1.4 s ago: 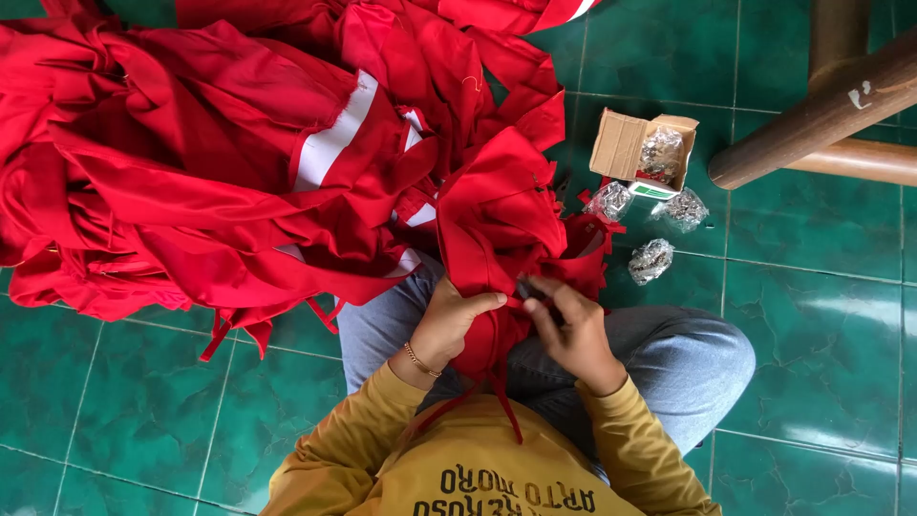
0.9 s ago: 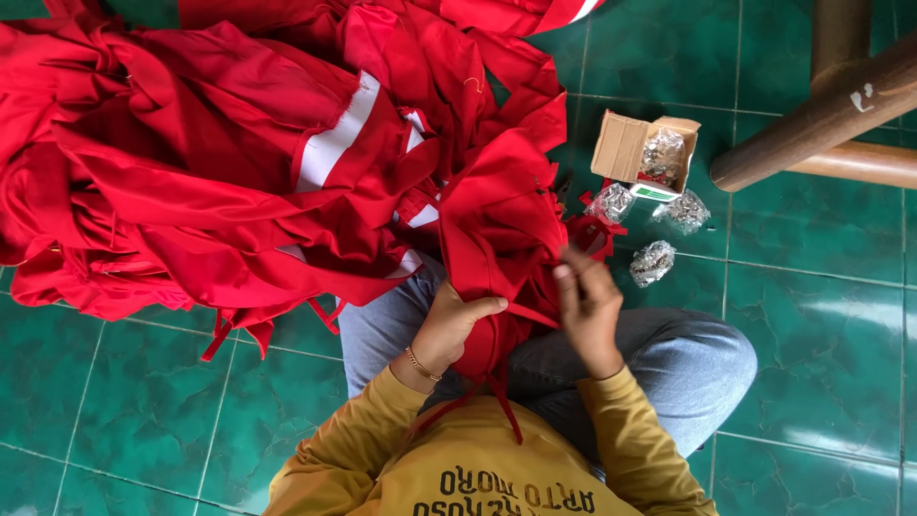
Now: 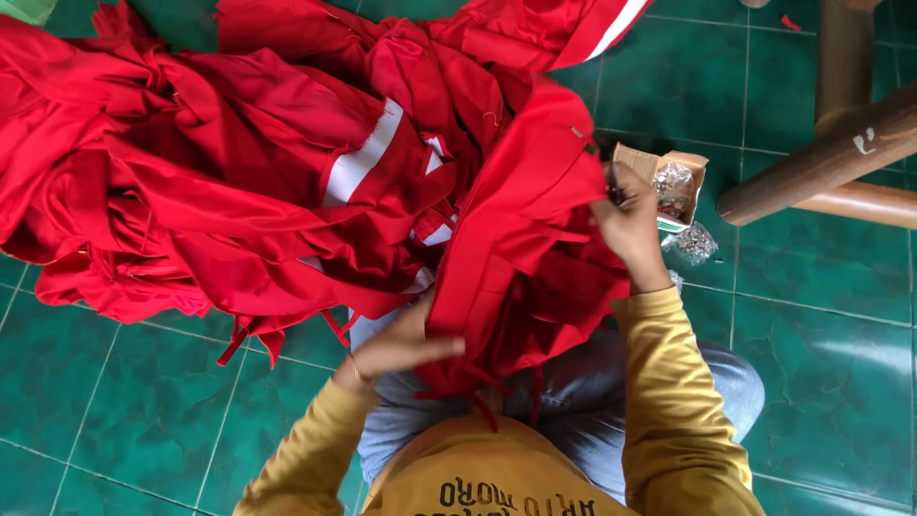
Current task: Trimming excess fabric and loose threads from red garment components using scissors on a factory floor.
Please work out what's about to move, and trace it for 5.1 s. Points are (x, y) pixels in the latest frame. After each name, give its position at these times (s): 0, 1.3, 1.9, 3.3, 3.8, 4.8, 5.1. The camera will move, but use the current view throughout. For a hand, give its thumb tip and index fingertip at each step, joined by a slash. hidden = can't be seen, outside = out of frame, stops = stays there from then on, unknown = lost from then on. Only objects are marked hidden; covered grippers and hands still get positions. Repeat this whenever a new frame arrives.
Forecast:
red garment: (519, 244) (529, 284) (519, 282) (529, 276) (527, 274) (531, 270) (537, 268)
dark thread snips: (613, 186) (563, 310) (545, 326) (548, 313) (574, 311) (578, 312) (563, 369)
left hand: (476, 347)/(468, 275) (530, 292)/(532, 282) (507, 280)/(508, 269) (536, 306)/(518, 268) (528, 299)/(492, 257) (526, 285)/(513, 299) (538, 293)/(518, 310)
right hand: (586, 183)/(585, 185) (547, 296)/(548, 291) (548, 331)/(552, 302) (549, 322)/(547, 302) (531, 299)/(541, 305) (548, 307)/(557, 294) (568, 345)/(530, 336)

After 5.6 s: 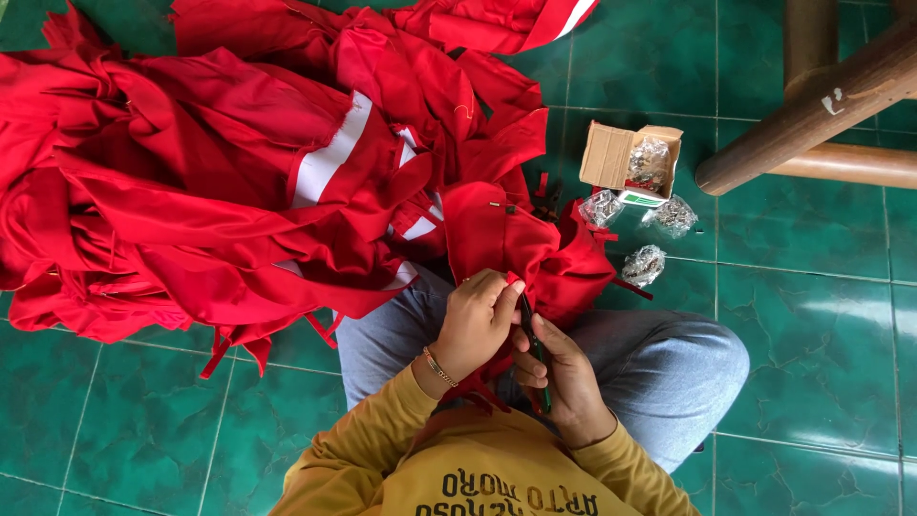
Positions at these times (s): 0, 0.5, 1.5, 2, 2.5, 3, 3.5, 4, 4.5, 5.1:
dark thread snips: (534, 344) (531, 344) (551, 304) (550, 310) (548, 314) (564, 318) (539, 346) stops
left hand: (519, 283)/(506, 302) (518, 287)/(508, 301) (521, 283)/(513, 290) (515, 287)/(521, 284) (532, 300)/(526, 285) (522, 286)/(517, 289) (527, 289)/(520, 300) stops
right hand: (536, 319)/(513, 319) (532, 322)/(517, 325) (517, 302)/(526, 290) (525, 295)/(526, 309) (524, 302)/(530, 319) (554, 312)/(545, 301) (545, 322)/(518, 323) (539, 322)/(525, 330) (538, 321)/(526, 331) (537, 316)/(519, 320)

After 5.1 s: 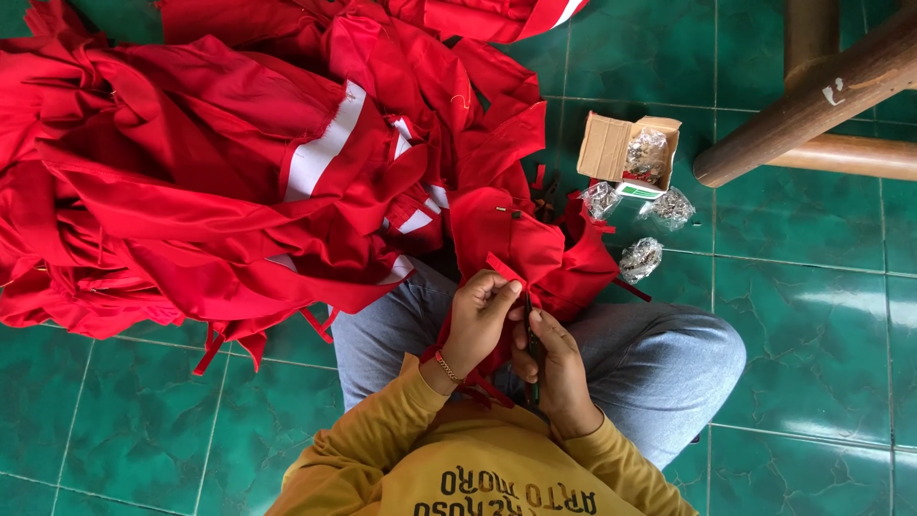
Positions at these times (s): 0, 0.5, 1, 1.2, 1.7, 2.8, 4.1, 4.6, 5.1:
dark thread snips: (533, 341) (533, 341) (533, 341) (532, 341) (539, 307) (530, 336) (532, 341) (534, 345) (566, 307)
right hand: (535, 311)/(516, 315) (534, 312)/(519, 319) (531, 313)/(520, 319) (529, 312)/(510, 319) (519, 294)/(520, 297) (534, 320)/(508, 316) (530, 314)/(517, 320) (533, 317)/(518, 320) (537, 300)/(550, 285)

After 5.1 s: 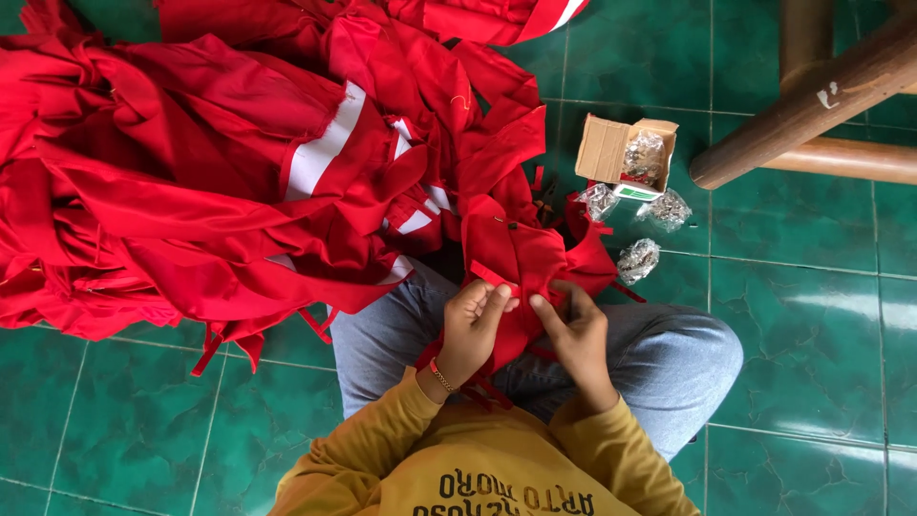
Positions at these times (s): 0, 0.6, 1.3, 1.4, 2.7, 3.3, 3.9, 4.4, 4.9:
red garment: (524, 269) (518, 269) (515, 276) (514, 277) (517, 292) (517, 293) (509, 278) stops
dark thread snips: (565, 307) (557, 321) (589, 307) (619, 298) (616, 304) (573, 323) (621, 297) (555, 314) (568, 323)
left hand: (505, 289)/(511, 300) (524, 294)/(509, 279) (514, 287)/(509, 269) (514, 285)/(509, 265) (521, 339)/(518, 331) (526, 346)/(522, 337) (509, 283)/(507, 270) (511, 282)/(509, 265) (509, 282)/(505, 263)
right hand: (536, 299)/(549, 285) (527, 310)/(536, 309) (561, 289)/(570, 281) (596, 289)/(618, 266) (598, 308)/(603, 285) (557, 318)/(566, 319) (587, 285)/(593, 282) (538, 295)/(541, 298) (543, 302)/(549, 303)

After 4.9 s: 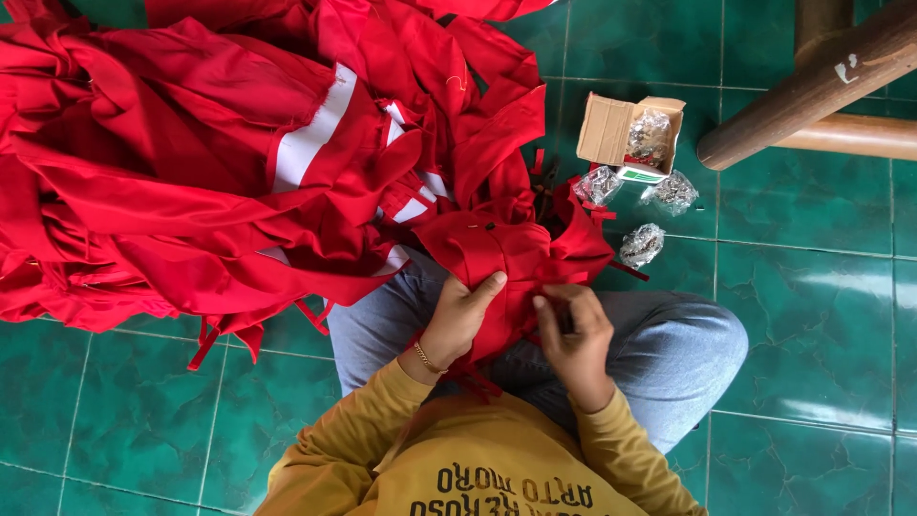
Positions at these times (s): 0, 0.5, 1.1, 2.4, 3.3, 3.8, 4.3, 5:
red garment: (512, 267) (509, 267) (507, 265) (494, 276) (510, 235) (504, 245) (509, 239) (448, 254)
dark thread snips: (565, 315) (602, 293) (580, 294) (610, 286) (581, 154) (550, 265) (526, 287) hidden
left hand: (504, 272)/(500, 253) (498, 275)/(493, 255) (495, 273)/(489, 253) (462, 222)/(458, 218) (483, 291)/(489, 267) (481, 279)/(488, 260) (474, 278)/(475, 255) (301, 281)/(324, 267)
right hand: (539, 294)/(544, 294) (597, 277)/(592, 278) (564, 283)/(570, 284) (620, 272)/(654, 240) (562, 156)/(569, 159) (540, 277)/(538, 235) (516, 305)/(510, 301) (569, 268)/(568, 251)

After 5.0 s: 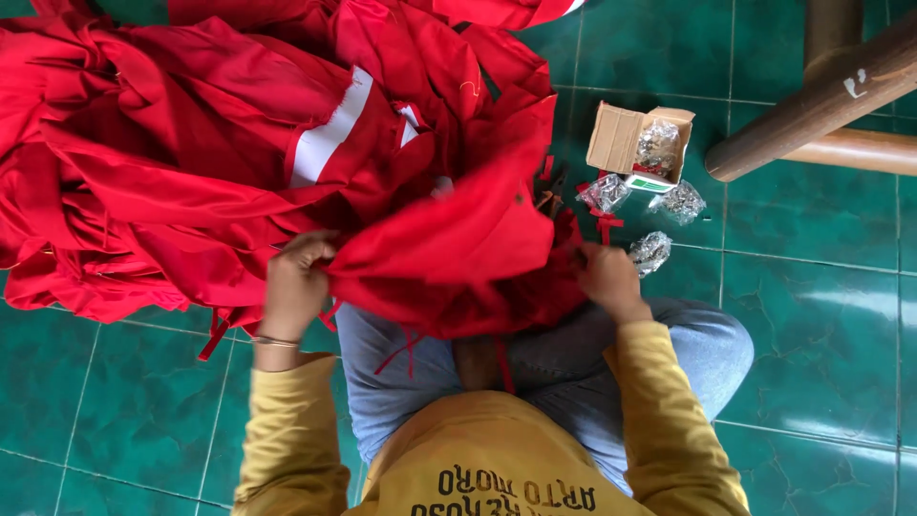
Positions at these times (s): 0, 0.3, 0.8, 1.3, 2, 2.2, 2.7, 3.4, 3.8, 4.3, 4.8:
red garment: (458, 251) (456, 257) (466, 278) (500, 202) (461, 228) (456, 223) (514, 239) (523, 241) (520, 235) (515, 239) (511, 241)
dark thread snips: hidden hidden hidden hidden (589, 239) (542, 217) (575, 283) (624, 269) (540, 258) (590, 243) (540, 257)
left hand: (315, 269)/(338, 256) (394, 196)/(393, 191) (507, 213)/(495, 210) (441, 136)/(442, 134) (403, 174)/(414, 171) (408, 180)/(415, 176) (485, 265)/(465, 244) (512, 269)/(490, 217) (517, 278)/(501, 223) (510, 277)/(497, 234) (510, 280)/(500, 232)
right hand: (578, 271)/(577, 254) (538, 271)/(543, 227) (515, 332)/(513, 335) (518, 355)/(491, 308) (536, 236)/(559, 213) (488, 219)/(503, 219) (576, 250)/(569, 277) (595, 254)/(632, 246) (518, 252)/(518, 252) (561, 234)/(554, 245) (515, 246)/(515, 244)

